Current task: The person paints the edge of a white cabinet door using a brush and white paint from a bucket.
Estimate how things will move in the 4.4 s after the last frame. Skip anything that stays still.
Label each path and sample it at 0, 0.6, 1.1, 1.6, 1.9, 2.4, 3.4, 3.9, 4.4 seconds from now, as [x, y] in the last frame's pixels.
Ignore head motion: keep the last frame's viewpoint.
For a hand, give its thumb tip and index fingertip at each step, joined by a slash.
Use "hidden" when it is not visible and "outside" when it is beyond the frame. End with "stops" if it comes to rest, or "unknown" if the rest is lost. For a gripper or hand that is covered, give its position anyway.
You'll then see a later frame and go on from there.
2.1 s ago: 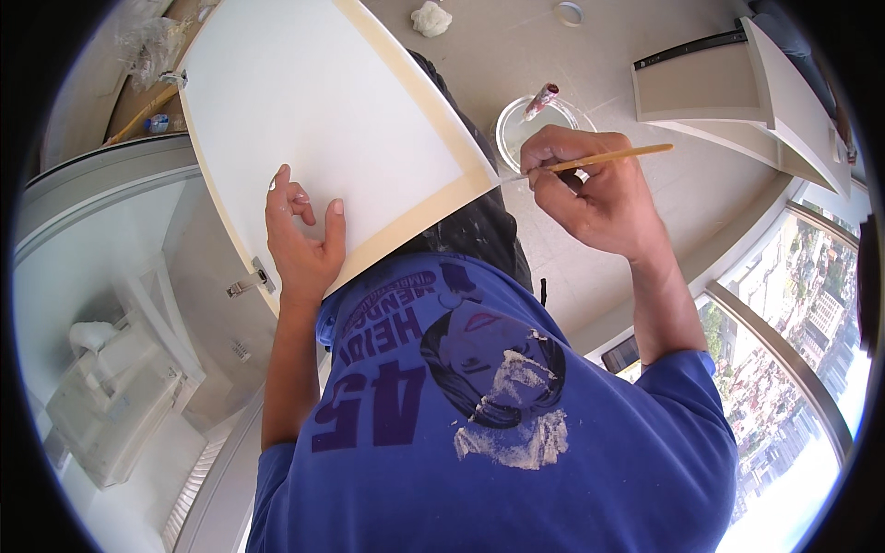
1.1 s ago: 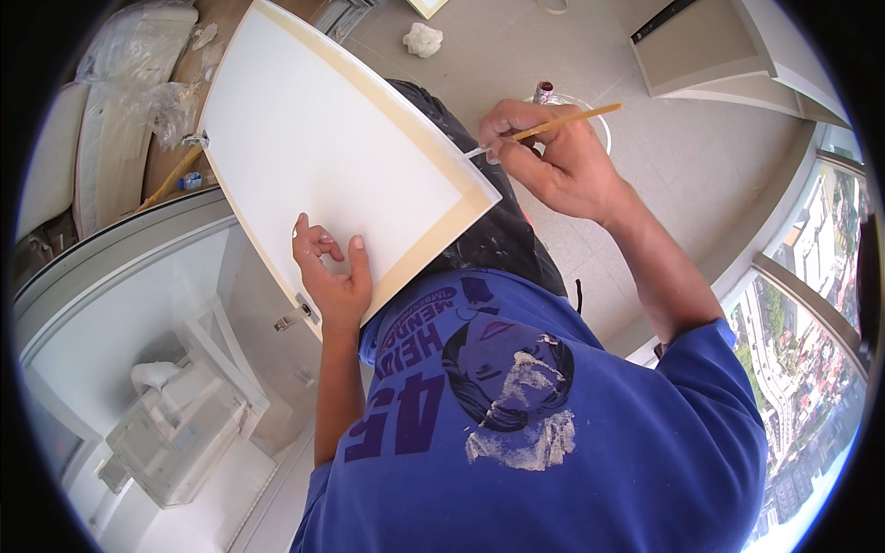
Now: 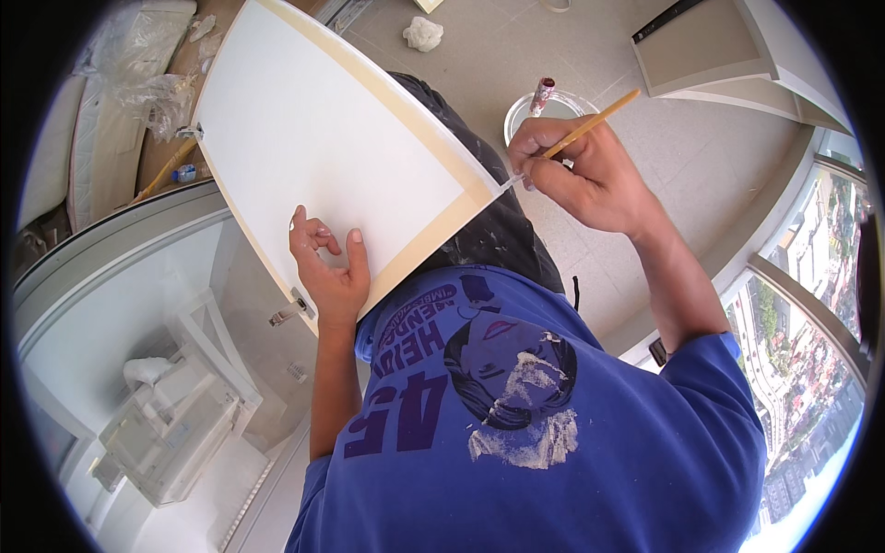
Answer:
white cabinet door with taped edges: [329, 156] [329, 152] [330, 156] [327, 149] [302, 157] [287, 157] [313, 164] [304, 155] [280, 138]
thin wooden-handled paintbrush: [570, 138] [536, 125] [545, 150] [577, 171] [601, 155] [562, 180] [554, 198] [521, 168] [511, 138]
left hand: [355, 234]/[300, 205] [352, 235]/[297, 205] [351, 233]/[298, 204] [357, 231]/[304, 202] [366, 227]/[316, 197] [370, 218]/[328, 183] [365, 209]/[348, 175] [366, 179]/[353, 147] [389, 141]/[370, 110]
right hand: [531, 164]/[523, 170] [528, 114]/[493, 99] [538, 144]/[504, 115] [578, 168]/[551, 135] [589, 140]/[570, 116] [505, 177]/[534, 134] [496, 206]/[523, 165] [458, 166]/[489, 126] [454, 120]/[475, 94]

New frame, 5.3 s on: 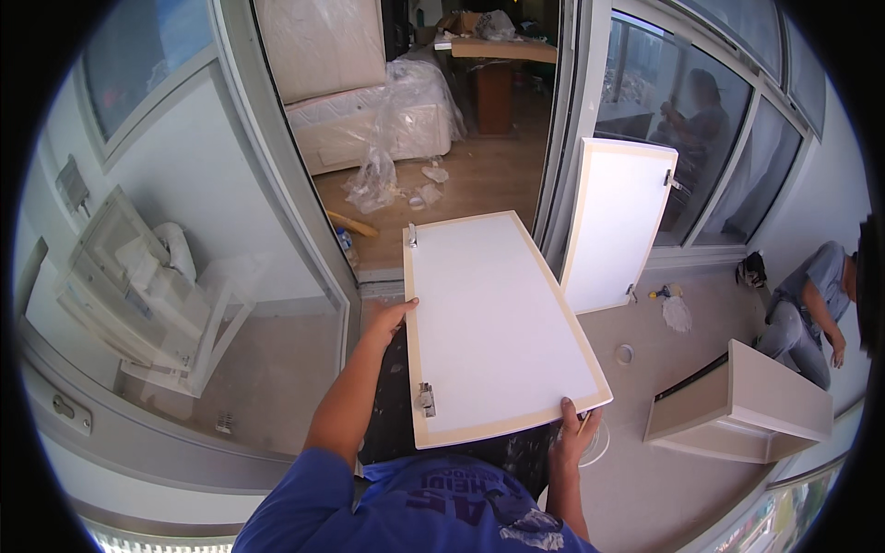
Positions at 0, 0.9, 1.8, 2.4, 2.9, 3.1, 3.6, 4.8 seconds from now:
white cabinet door with taped edges: [492, 318] [496, 343] [505, 337] [507, 335] [499, 337] stops
thin wooden-handled paintbrush: [586, 416] [621, 396] [615, 372] [592, 445] [575, 431] [575, 431] [579, 429] [600, 472]
left hand: [412, 302]/[385, 294] [406, 328]/[368, 311] [528, 378]/[544, 359] [537, 383]/[553, 353] [538, 381]/[552, 350] stops
right hand: [566, 400]/[588, 386] [598, 381]/[607, 369] [592, 361]/[599, 350] [589, 441]/[588, 438] [570, 433]/[565, 435] [571, 433]/[567, 437] [571, 434]/[568, 438] [594, 468]/[593, 467]

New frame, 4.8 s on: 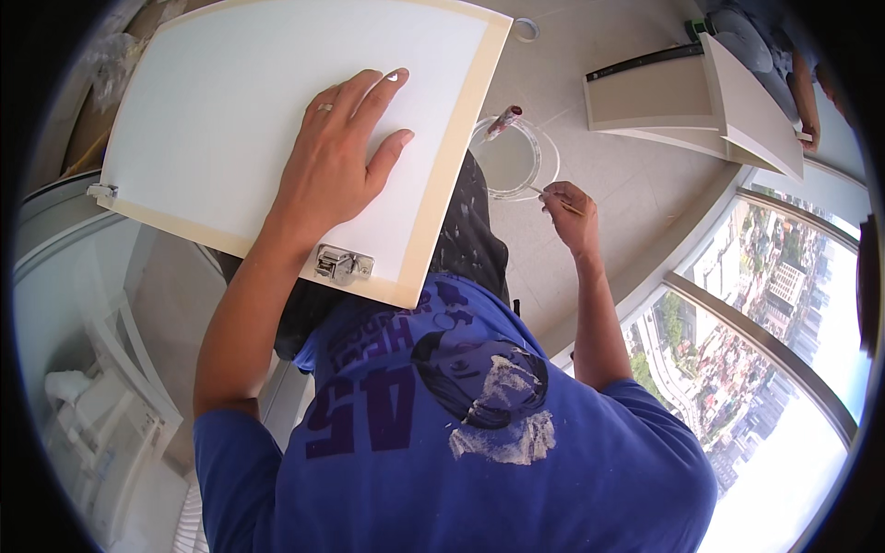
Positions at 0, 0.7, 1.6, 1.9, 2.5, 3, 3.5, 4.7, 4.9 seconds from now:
thin wooden-handled paintbrush: [557, 200] [582, 187] [595, 52] [592, 47] [591, 47] [592, 45] [592, 41] [591, 53] [591, 41]
right hand: [548, 197]/[545, 194] [581, 182]/[574, 179] [574, 39]/[565, 36] [573, 35]/[564, 30] [569, 36]/[560, 33] [567, 36]/[558, 32] [570, 31]/[560, 27] [568, 43]/[556, 40] [570, 32]/[559, 29]

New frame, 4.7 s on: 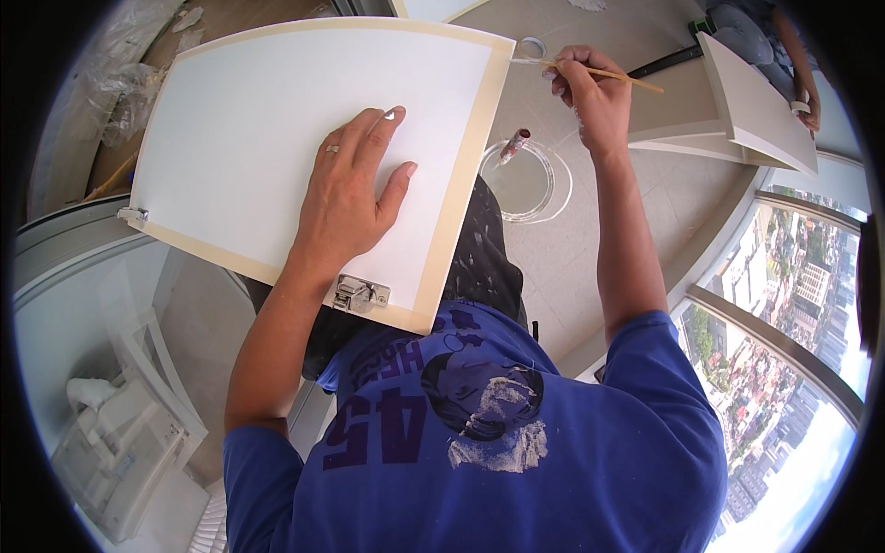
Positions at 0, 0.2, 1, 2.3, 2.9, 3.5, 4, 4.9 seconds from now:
white cabinet door with taped edges: hidden hidden [321, 159] [329, 148] [327, 148] [338, 140] stops
thin wooden-handled paintbrush: [588, 69] [587, 56] [585, 84] [575, 93] [581, 82] [563, 70] [553, 70] [553, 105]
right hand: [563, 61]/[552, 60] [565, 50]/[555, 47] [561, 78]/[550, 77] [546, 84]/[538, 83] [554, 74]/[544, 72] [559, 54]/[548, 39] [549, 54]/[541, 38] [551, 87]/[541, 69]

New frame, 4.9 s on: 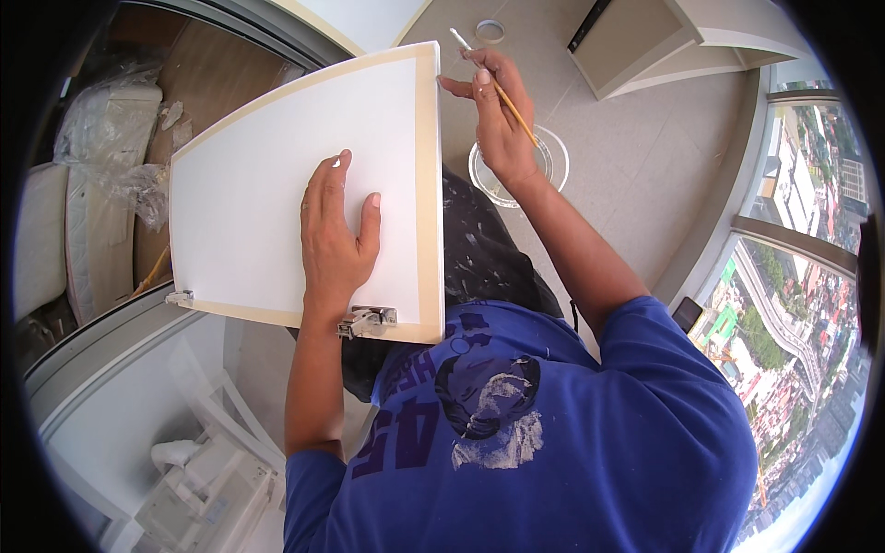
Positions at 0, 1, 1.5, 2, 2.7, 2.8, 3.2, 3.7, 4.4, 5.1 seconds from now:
thin wooden-handled paintbrush: [495, 86] [525, 87] [523, 85] [518, 80] [518, 71] [518, 74] [519, 76] [518, 87] [504, 91] [499, 101]
right hand: [482, 71]/[470, 56] [489, 83]/[481, 85] [486, 84]/[478, 88] [479, 76]/[473, 79] [479, 69]/[473, 74] [478, 72]/[473, 76] [479, 75]/[473, 80] [480, 84]/[472, 90] [481, 72]/[471, 56] [477, 83]/[468, 67]

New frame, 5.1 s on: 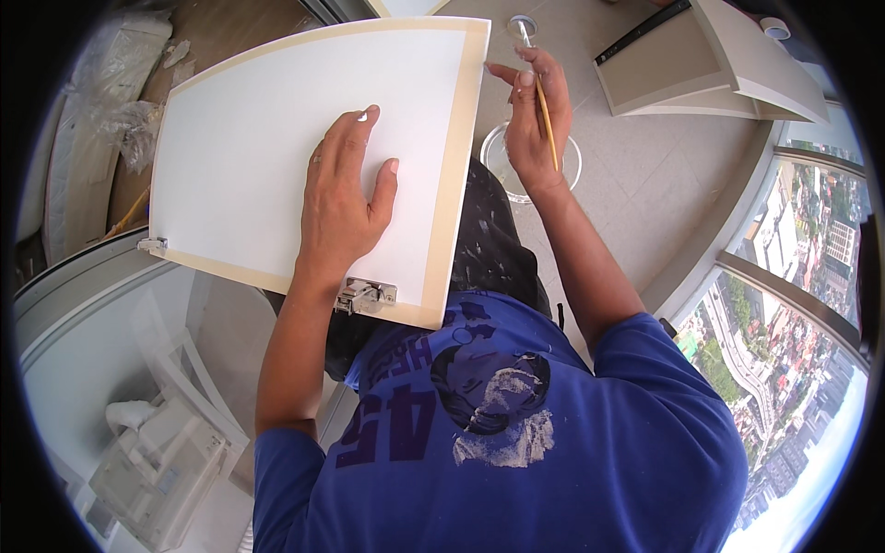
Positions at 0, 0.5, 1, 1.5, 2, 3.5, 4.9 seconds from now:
white cabinet door with taped edges: [319, 162] [319, 161] [319, 165] [313, 171] [309, 175] [302, 188] [304, 182]
thin wooden-handled paintbrush: [541, 94] [548, 120] [559, 156] [528, 141] [526, 142] [570, 195] [606, 163]
right hand: [524, 72]/[517, 54] [529, 98]/[520, 78] [540, 152]/[535, 149] [518, 147]/[519, 159] [522, 146]/[519, 156] [568, 197]/[561, 191] [591, 154]/[582, 149]

